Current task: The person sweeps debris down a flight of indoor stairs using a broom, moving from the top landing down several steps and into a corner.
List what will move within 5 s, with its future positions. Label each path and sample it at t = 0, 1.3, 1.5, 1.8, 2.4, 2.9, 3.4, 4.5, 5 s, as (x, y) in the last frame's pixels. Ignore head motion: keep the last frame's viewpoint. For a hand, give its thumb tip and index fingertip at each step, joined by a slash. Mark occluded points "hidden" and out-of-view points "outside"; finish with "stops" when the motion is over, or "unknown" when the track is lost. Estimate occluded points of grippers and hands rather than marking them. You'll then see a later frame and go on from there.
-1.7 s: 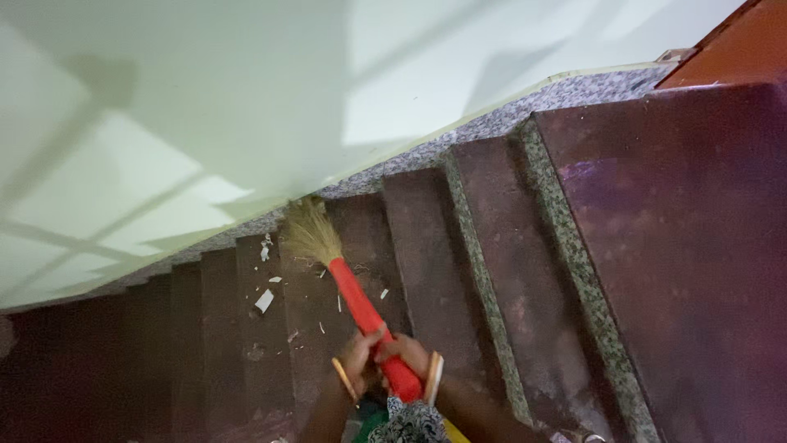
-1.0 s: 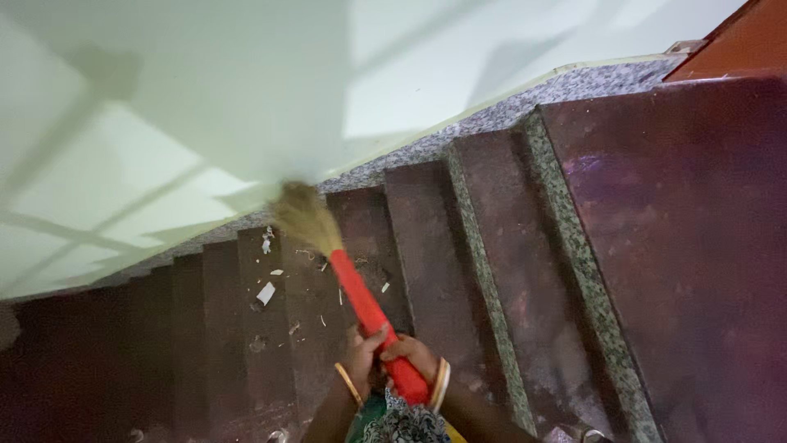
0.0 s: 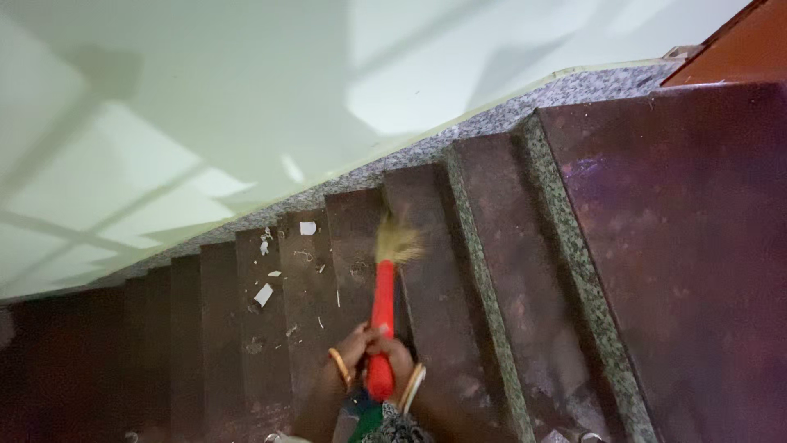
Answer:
grass broom with red handle: (385, 273) (297, 321) (321, 302) (403, 302) (312, 295) (393, 312) (324, 313) (348, 286) (412, 283)
left hand: (383, 327)/(382, 325) (360, 357)/(356, 356) (380, 354)/(380, 355) (425, 357)/(427, 358) (355, 334)/(358, 327) (415, 355)/(430, 358) (354, 358)/(362, 346) (428, 426)/(406, 439) (427, 388)/(409, 402)
right hand: (372, 346)/(366, 346) (369, 383)/(361, 390) (385, 392)/(380, 377) (415, 391)/(413, 391) (361, 362)/(363, 359) (418, 375)/(412, 372) (385, 358)/(369, 366) (402, 340)/(399, 347) (443, 341)/(444, 350)

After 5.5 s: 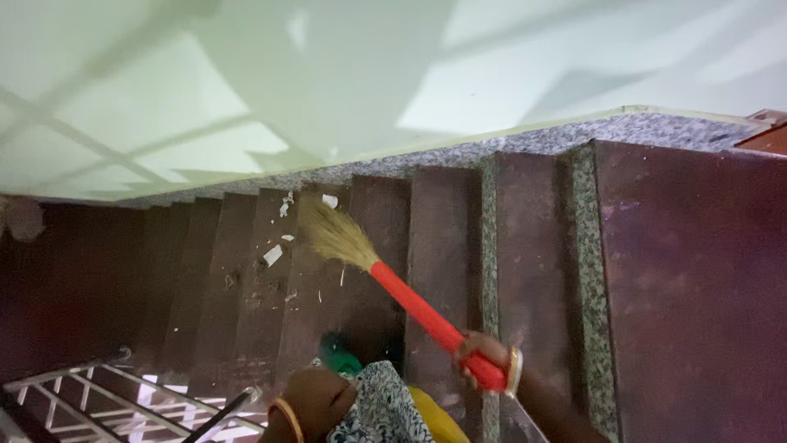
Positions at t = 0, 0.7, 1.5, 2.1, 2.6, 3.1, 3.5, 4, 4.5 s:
grass broom with red handle: (386, 277) (328, 213) (286, 191) (285, 172) (199, 183) (250, 237) (379, 266) (343, 289) (333, 250)
left hand: (353, 394)/(334, 405) (377, 307)/(370, 317) (350, 210)/(359, 226) (337, 175)/(341, 181) (277, 176)/(294, 176) (307, 178)/(316, 183) (363, 219)/(370, 224) (345, 204)/(348, 225) (320, 200)/(329, 191)
right hand: (452, 350)/(446, 345) (375, 266)/(374, 272) (333, 203)/(343, 209) (310, 175)/(319, 178) (261, 160)/(272, 165) (289, 153)/(288, 166) (371, 204)/(380, 210) (363, 187)/(365, 188) (333, 186)/(339, 186)

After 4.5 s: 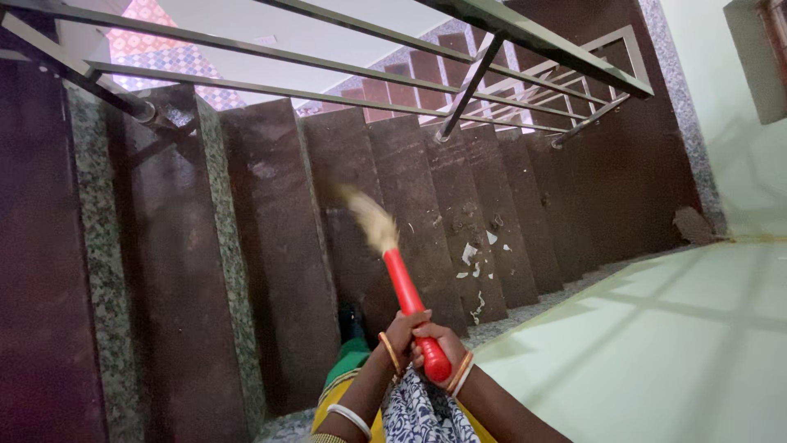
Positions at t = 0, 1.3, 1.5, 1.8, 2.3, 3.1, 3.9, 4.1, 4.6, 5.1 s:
grass broom with red handle: (395, 262) (371, 273) (417, 278) (409, 238) (403, 262) (407, 248) (404, 234) (378, 232) (362, 187) (332, 165)
left hand: (426, 310)/(420, 323) (421, 324)/(421, 335) (439, 316)/(433, 333) (425, 308)/(425, 309) (416, 308)/(416, 322) (416, 304)/(415, 309) (397, 291)/(400, 286) (384, 294)/(388, 288) (364, 232)/(368, 232) (330, 209)/(326, 213)
right hand: (415, 330)/(409, 332) (422, 345)/(419, 359) (432, 328)/(425, 333) (416, 332)/(412, 341) (413, 321)/(405, 329) (412, 324)/(405, 330) (396, 310)/(392, 314) (382, 321)/(380, 323) (360, 248)/(359, 248) (324, 219)/(320, 220)

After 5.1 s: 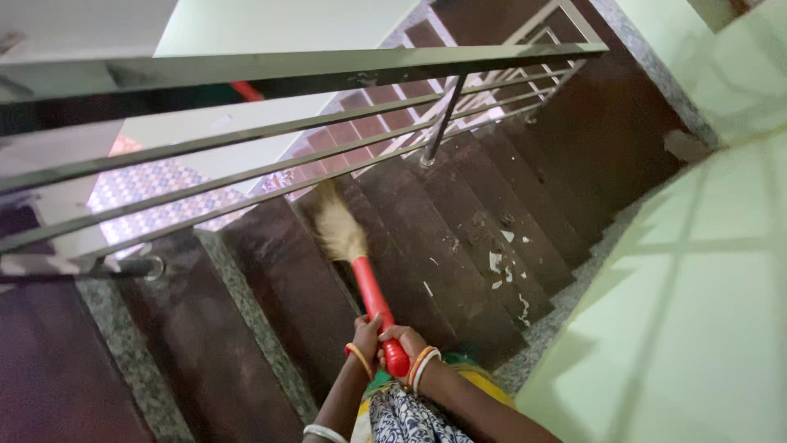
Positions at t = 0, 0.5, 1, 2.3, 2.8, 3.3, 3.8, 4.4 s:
grass broom with red handle: (364, 269) (398, 229) (441, 203) (499, 191) (519, 269) (428, 343) (460, 288) (384, 281)
left hand: (377, 313)/(372, 313) (401, 288)/(405, 282) (421, 237)/(424, 240) (449, 209)/(444, 219) (444, 265)/(436, 278) (393, 285)/(379, 271) (411, 265)/(391, 260) (366, 252)/(350, 242)
right hand: (382, 334)/(377, 334) (400, 299)/(394, 298) (419, 246)/(413, 251) (446, 228)/(436, 225) (447, 256)/(439, 252) (398, 271)/(393, 261) (404, 256)/(400, 247) (366, 236)/(370, 216)

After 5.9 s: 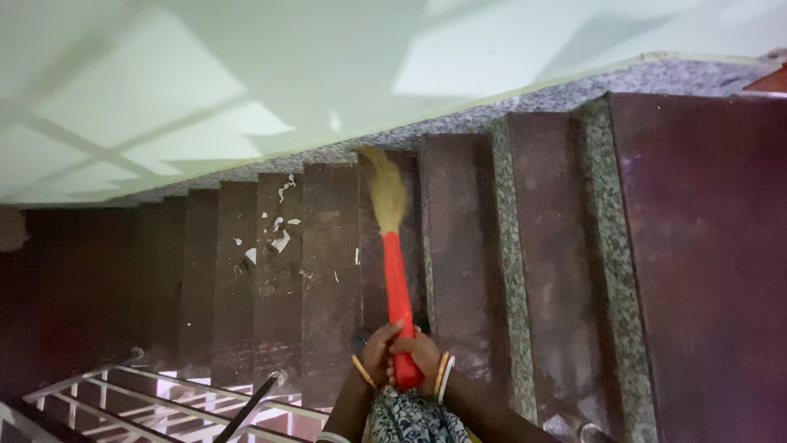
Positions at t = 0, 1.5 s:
grass broom with red handle: (392, 246) (339, 241)
left hand: (396, 320)/(416, 329) (379, 311)/(372, 291)
right hand: (393, 343)/(391, 345) (381, 335)/(374, 334)

